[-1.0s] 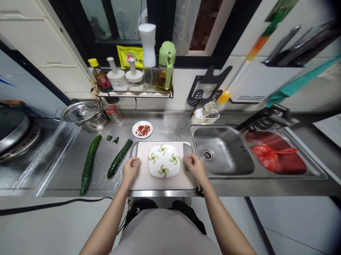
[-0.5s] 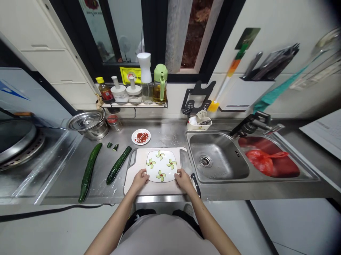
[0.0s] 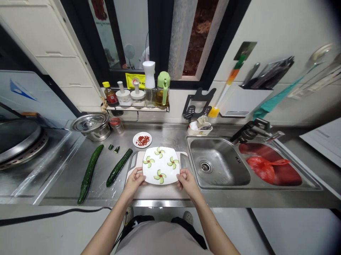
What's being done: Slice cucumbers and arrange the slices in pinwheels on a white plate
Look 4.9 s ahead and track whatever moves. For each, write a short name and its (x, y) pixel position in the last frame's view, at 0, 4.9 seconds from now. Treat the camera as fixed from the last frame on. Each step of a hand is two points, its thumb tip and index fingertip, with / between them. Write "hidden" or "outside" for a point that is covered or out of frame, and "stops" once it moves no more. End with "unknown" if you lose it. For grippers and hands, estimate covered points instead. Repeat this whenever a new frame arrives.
left hand: (147, 175)/(144, 169) (146, 178)/(146, 179)

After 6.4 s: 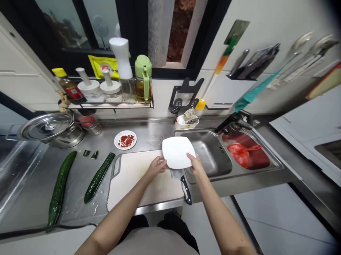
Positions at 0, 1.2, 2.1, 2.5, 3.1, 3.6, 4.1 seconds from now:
empty white square plate: (178, 152) (153, 140) stops
shorter cucumber with a cut end: (100, 177) (100, 177) (100, 177) (100, 177) (102, 169) (111, 173) (127, 186)
left hand: (167, 160)/(165, 158) (146, 148)/(143, 145) (144, 146)/(139, 142) (117, 160)/(116, 156) (109, 164)/(106, 157) (119, 170)/(121, 159) (135, 182)/(137, 171)
right hand: (186, 154)/(188, 151) (162, 145)/(165, 145) (162, 143)/(167, 144) (177, 155)/(179, 154) (179, 176)/(182, 171) (181, 178)/(183, 173) (180, 178)/(181, 174)

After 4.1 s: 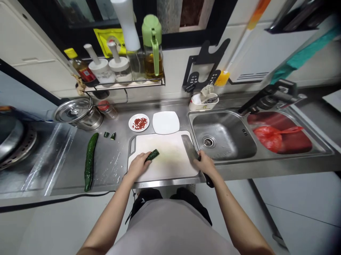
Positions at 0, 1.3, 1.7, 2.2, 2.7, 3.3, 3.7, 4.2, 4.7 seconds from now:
black-handled kitchen knife: (195, 156) (162, 153) (162, 153) (167, 159) (164, 157) (161, 155) (160, 154) (160, 154) (163, 151)
right hand: (195, 159)/(196, 156) (167, 160)/(166, 158) (167, 160)/(167, 160) (172, 167)/(171, 165) (170, 165)/(169, 165) (167, 161)/(165, 161) (165, 160)/(164, 160) (165, 160)/(163, 159) (172, 157)/(169, 155)

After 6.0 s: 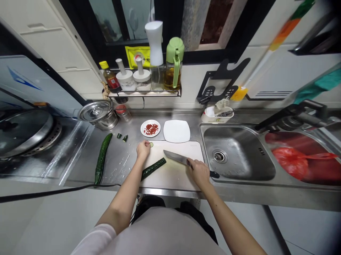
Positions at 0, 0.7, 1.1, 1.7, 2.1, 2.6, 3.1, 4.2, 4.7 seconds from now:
black-handled kitchen knife: (181, 160) (177, 159) (175, 158) (173, 159) (167, 163) (167, 163) (169, 167) (168, 165) (167, 163)
left hand: (149, 145)/(149, 143) (155, 153)/(156, 152) (161, 166)/(163, 159) (159, 166)/(162, 160) stops
right hand: (190, 165)/(188, 160) (183, 163)/(182, 165) (183, 164)/(182, 165) (178, 165)/(178, 166) (172, 170)/(171, 171) (171, 170)/(171, 171) (174, 175)/(173, 176) (173, 174)/(171, 175) (172, 174)/(169, 173)

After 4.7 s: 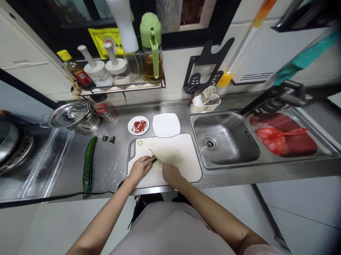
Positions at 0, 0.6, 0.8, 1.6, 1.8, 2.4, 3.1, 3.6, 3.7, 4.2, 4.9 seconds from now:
black-handled kitchen knife: (159, 160) (167, 157) (170, 158) (174, 158) (175, 158) (174, 157) (173, 158) (169, 156) (167, 158) (161, 160) (161, 161)
thin round cucumber slice: hidden (161, 152) (161, 153) (145, 145) stops
left hand: (151, 163)/(155, 158) (149, 163)/(150, 157) (145, 157)/(147, 152) (143, 144)/(144, 143) (141, 143)/(142, 142) (141, 142)/(141, 141) (140, 142)/(141, 141) (151, 163)/(152, 159) (151, 164)/(153, 159) stops
right hand: (166, 170)/(163, 169) (174, 163)/(173, 159) (177, 164)/(174, 156) (183, 165)/(181, 156) (183, 164)/(181, 156) (182, 162)/(180, 155) (180, 162)/(180, 157) (175, 162)/(175, 164) (171, 164)/(173, 167) (166, 166)/(166, 166) (165, 167)/(165, 168)

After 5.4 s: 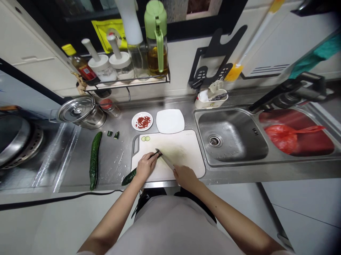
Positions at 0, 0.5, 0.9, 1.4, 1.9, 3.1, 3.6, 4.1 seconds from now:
shorter cucumber with a cut end: (141, 166) (141, 167) (140, 167) (140, 167) (138, 169) (136, 175) stops
black-handled kitchen knife: (170, 164) (167, 161) (164, 159) (162, 157) (163, 157) (174, 159) (174, 162) (182, 155)
thin round cucumber slice: hidden hidden hidden hidden hidden (160, 157) (157, 152) (150, 140)
left hand: (156, 159)/(159, 154) (156, 158)/(159, 154) (156, 158)/(159, 153) (156, 158)/(159, 154) (155, 157)/(158, 153) (161, 158)/(160, 155) (156, 151)/(155, 151) (148, 140)/(148, 138)
right hand: (175, 170)/(174, 170) (172, 167)/(172, 168) (170, 165)/(169, 166) (167, 163)/(167, 163) (167, 162)/(168, 162) (178, 163)/(174, 154) (181, 166)/(178, 158) (187, 162)/(188, 163)

